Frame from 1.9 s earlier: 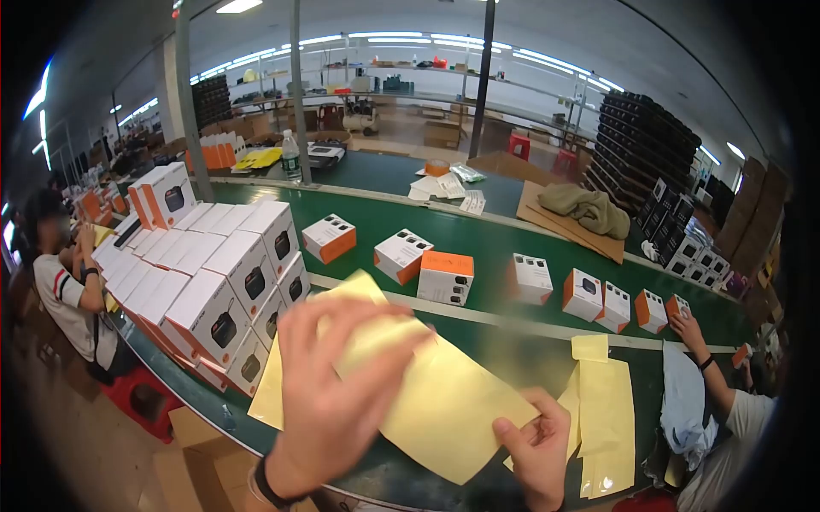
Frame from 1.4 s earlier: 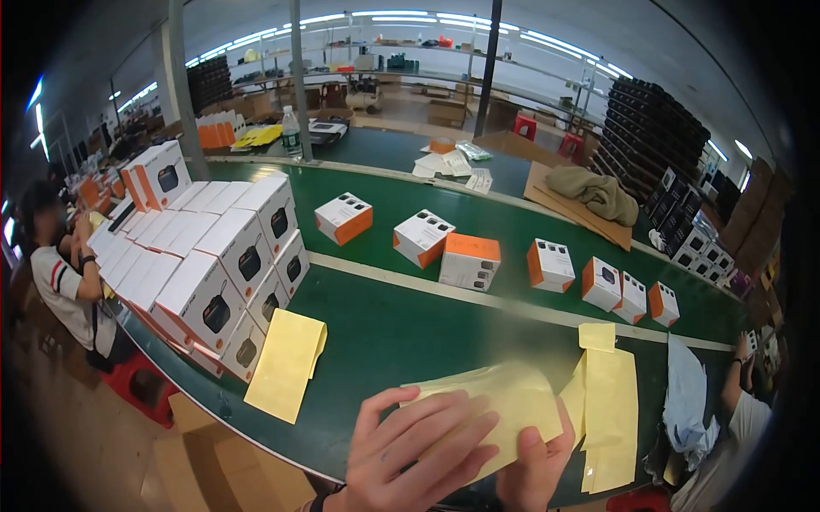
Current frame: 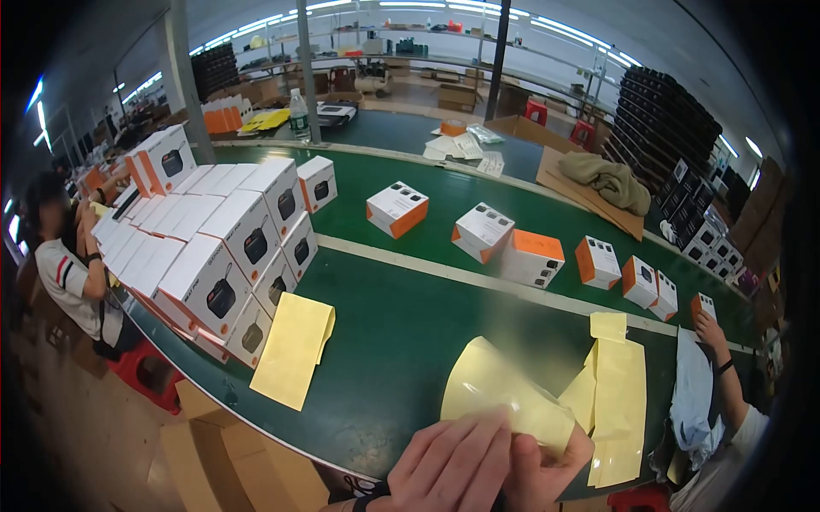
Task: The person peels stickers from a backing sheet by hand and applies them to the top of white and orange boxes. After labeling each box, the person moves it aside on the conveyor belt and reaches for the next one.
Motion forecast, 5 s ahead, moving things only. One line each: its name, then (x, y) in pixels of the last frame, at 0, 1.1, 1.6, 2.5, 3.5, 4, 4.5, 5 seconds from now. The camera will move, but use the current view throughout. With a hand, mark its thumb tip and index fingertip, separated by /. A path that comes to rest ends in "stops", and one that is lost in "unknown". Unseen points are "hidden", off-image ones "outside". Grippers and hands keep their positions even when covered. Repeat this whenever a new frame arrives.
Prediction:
yellow sticker backing sheet: (502, 397) (509, 394) (492, 394) (476, 387) (455, 368) (447, 365) (437, 353) (436, 343)
left hand: (498, 431)/(503, 417) (495, 437)/(495, 421) (492, 446)/(493, 431) (442, 429)/(438, 404) (424, 404)/(415, 382) (400, 387)/(386, 363) (382, 362)/(371, 345) (385, 353)/(376, 335)
right hand: (512, 437)/(519, 412) (508, 438)/(504, 436) (530, 426)/(525, 423) (468, 439)/(466, 428) (448, 410)/(447, 405) (418, 401)/(418, 389) (406, 390)/(411, 373) (428, 386)/(453, 359)

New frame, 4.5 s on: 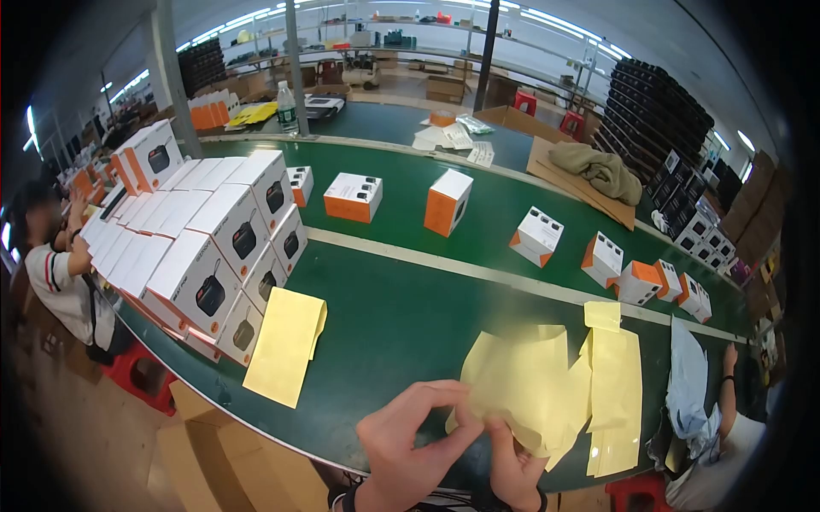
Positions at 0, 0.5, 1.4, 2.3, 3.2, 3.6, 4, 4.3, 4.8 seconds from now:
yellow sticker backing sheet: (525, 384) (522, 372) (407, 336) (403, 382) (381, 382) (366, 400) (369, 401) (369, 404) (384, 400)
white and orange box: (448, 201) (448, 201) (486, 208) (504, 364) (476, 354) (476, 354) (476, 354) (477, 352) (483, 350)
left hand: (473, 407)/(463, 391) (474, 396)/(463, 376) (394, 347)/(386, 309) (367, 401)/(346, 393) (371, 387)/(362, 381) (422, 405)/(468, 363) (424, 409)/(468, 362) (425, 410)/(467, 364) (431, 400)/(454, 347)
right hand: (480, 425)/(479, 404) (503, 417)/(528, 383) (481, 210)/(506, 179) (506, 407)/(502, 402) (489, 411)/(492, 401) (487, 392)/(489, 383) (491, 374)/(503, 353) (482, 366)/(502, 323) (496, 355)/(506, 317)

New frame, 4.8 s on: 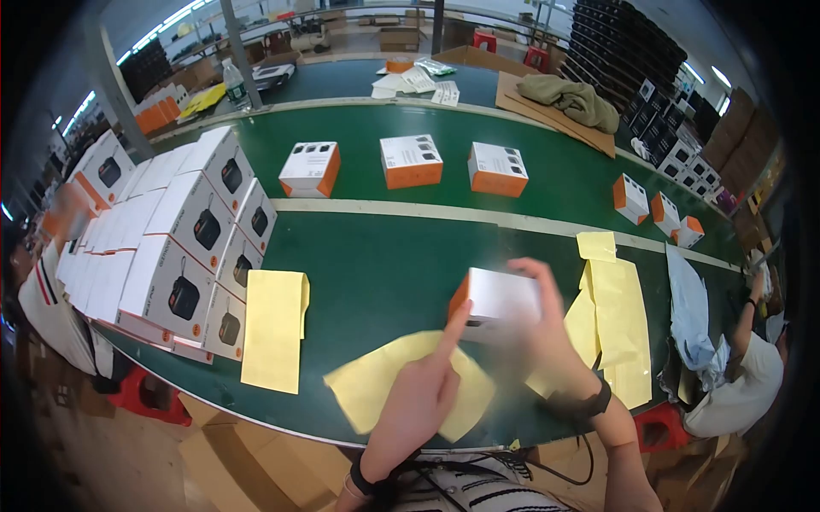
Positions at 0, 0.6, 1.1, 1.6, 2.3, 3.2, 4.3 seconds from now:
yellow sticker backing sheet: (400, 381) (492, 335) (526, 329) (553, 370) (525, 430) (540, 382) (522, 367)
white and orange box: (496, 305) (575, 189) (684, 257) stops
left hand: (450, 371)/(466, 309) (443, 375)/(422, 326) (489, 370)/(445, 319) (502, 419)/(494, 400) (503, 426)/(508, 423) (500, 416)/(500, 400) (489, 422)/(504, 415)
right hand: (509, 307)/(514, 264) (595, 162)/(606, 148) (526, 369)/(533, 316) (544, 401)/(586, 323) (523, 425)/(535, 403) (510, 417)/(537, 394) (522, 416)/(540, 394)

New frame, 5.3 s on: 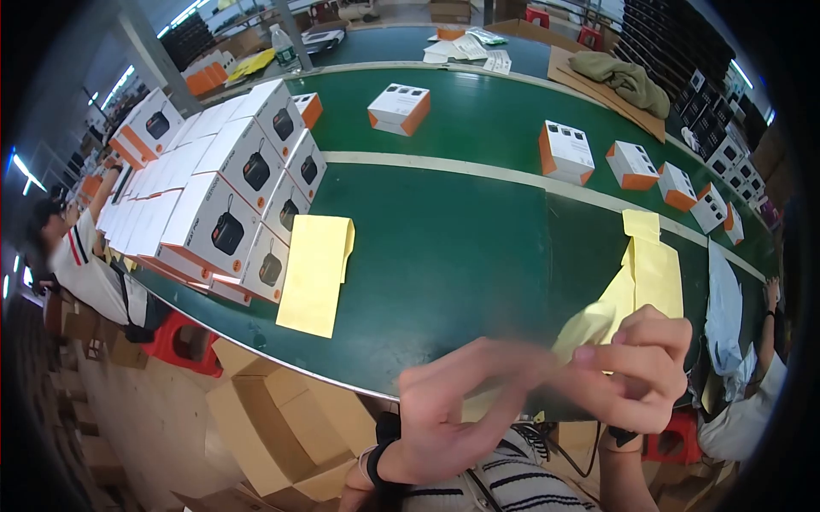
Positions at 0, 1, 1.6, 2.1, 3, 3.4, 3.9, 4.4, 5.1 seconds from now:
yellow sticker backing sheet: (570, 343) (520, 359) (447, 350) (435, 364) (470, 361) (548, 398) (550, 398) (546, 388) (544, 391)
clear round sticker: hidden (663, 232) (701, 288) (689, 284) (686, 348) (681, 378) (673, 386) (658, 362) (675, 372)
left hand: (514, 375)/(532, 360) (451, 315)/(444, 292) (534, 391)/(553, 367) (519, 389)/(557, 372) (531, 383)/(561, 359) (522, 380)/(557, 359) (527, 374)/(556, 353) (524, 365)/(548, 343) (522, 373)/(554, 348)
right hand: (558, 372)/(556, 374) (579, 332)/(669, 259) (591, 359)/(710, 314) (574, 371)/(706, 294) (563, 368)/(633, 352) (562, 379)/(666, 357) (559, 368)/(690, 376) (557, 352)/(664, 345) (557, 357)/(695, 370)

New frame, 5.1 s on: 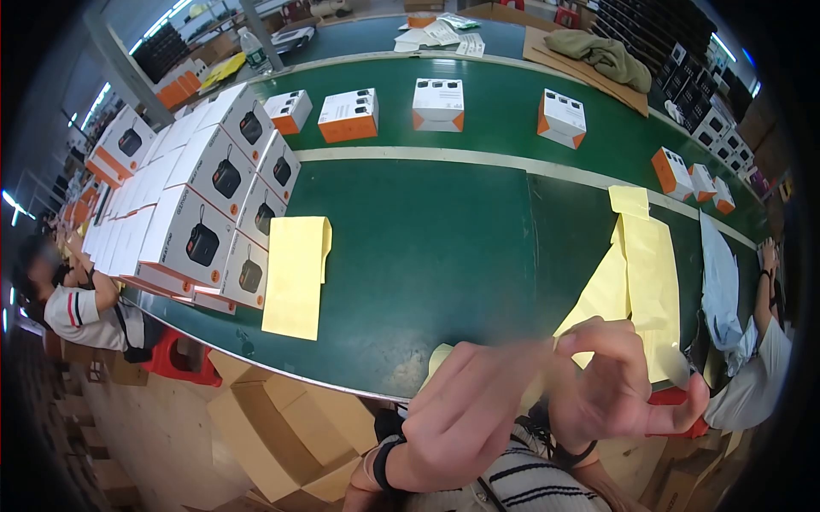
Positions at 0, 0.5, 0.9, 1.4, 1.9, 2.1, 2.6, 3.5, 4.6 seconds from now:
yellow sticker backing sheet: (528, 390) (527, 381) (528, 371) (502, 357) (493, 376) (490, 383) (485, 368) (369, 413) (478, 419)
white and orange box: hidden hidden (272, 111) (272, 111) (272, 111) (272, 111) (272, 111) (272, 111) (498, 308)
clear round sticker: (673, 365) (665, 346) (645, 324) (622, 352) (621, 287) (618, 263) (609, 211) hidden hidden
left hand: (505, 370)/(536, 343) (491, 367)/(526, 338) (496, 361)/(526, 325) (495, 302)/(505, 274) (499, 295)/(503, 264) (500, 294)/(501, 260) (484, 302)/(469, 251) (290, 347)/(274, 314) (471, 349)/(495, 324)
right hand: (542, 351)/(695, 366) (536, 344)/(690, 342) (543, 326)/(663, 304) (561, 345)/(606, 340) (543, 389)/(506, 349) (558, 390)/(501, 350) (527, 293)/(618, 215) (357, 90)/(293, 74) (512, 375)/(530, 339)

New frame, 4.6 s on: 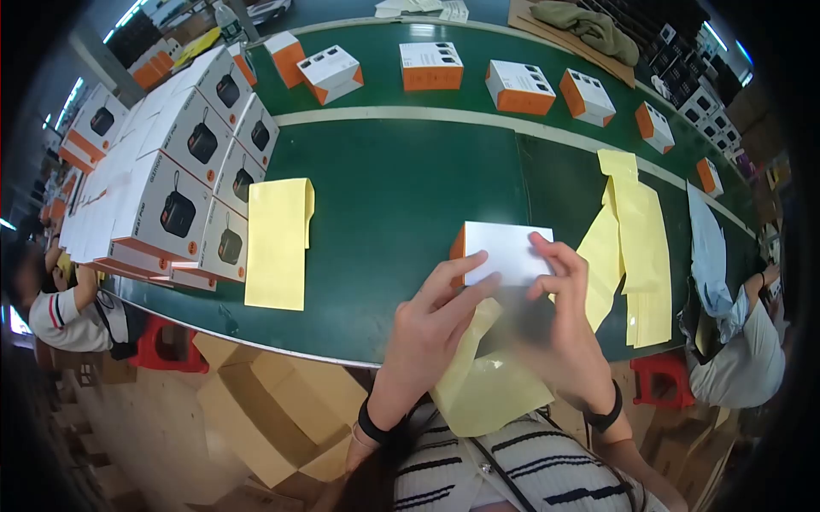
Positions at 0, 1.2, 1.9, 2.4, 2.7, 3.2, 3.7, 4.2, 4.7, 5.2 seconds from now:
yellow sticker backing sheet: (484, 381) (455, 367) (388, 318) (440, 347) (490, 386) (469, 373) (459, 357) (457, 361) (378, 370) (393, 353)
white and orange box: (502, 256) (485, 173) (539, 45) stops
white and orange box: (286, 59) (286, 59) (343, 45) (483, 225) (493, 219) (487, 218) (468, 207) (471, 191) (427, 2) (399, 68)
white and orange box: (241, 64) (241, 64) (241, 64) (241, 64) (241, 64) (241, 64) (241, 64) (241, 64) (241, 64) (405, 242)
left hand: (470, 306)/(496, 277) (435, 286)/(458, 246) (321, 232)/(321, 213) (391, 241)/(379, 221) (466, 277)/(455, 244) (467, 261)/(492, 219) (454, 259)/(482, 218) (454, 261)/(479, 214) (311, 286)/(308, 257) (321, 247)/(311, 214)
right hand: (514, 333)/(534, 292) (507, 162)/(509, 138) (335, 49)/(355, 16) (515, 273)/(494, 179) (479, 329)/(470, 291) (518, 266)/(523, 260) (506, 246)/(510, 241) (497, 194)/(503, 158) (393, 22)/outside (478, 249)/(436, 172)

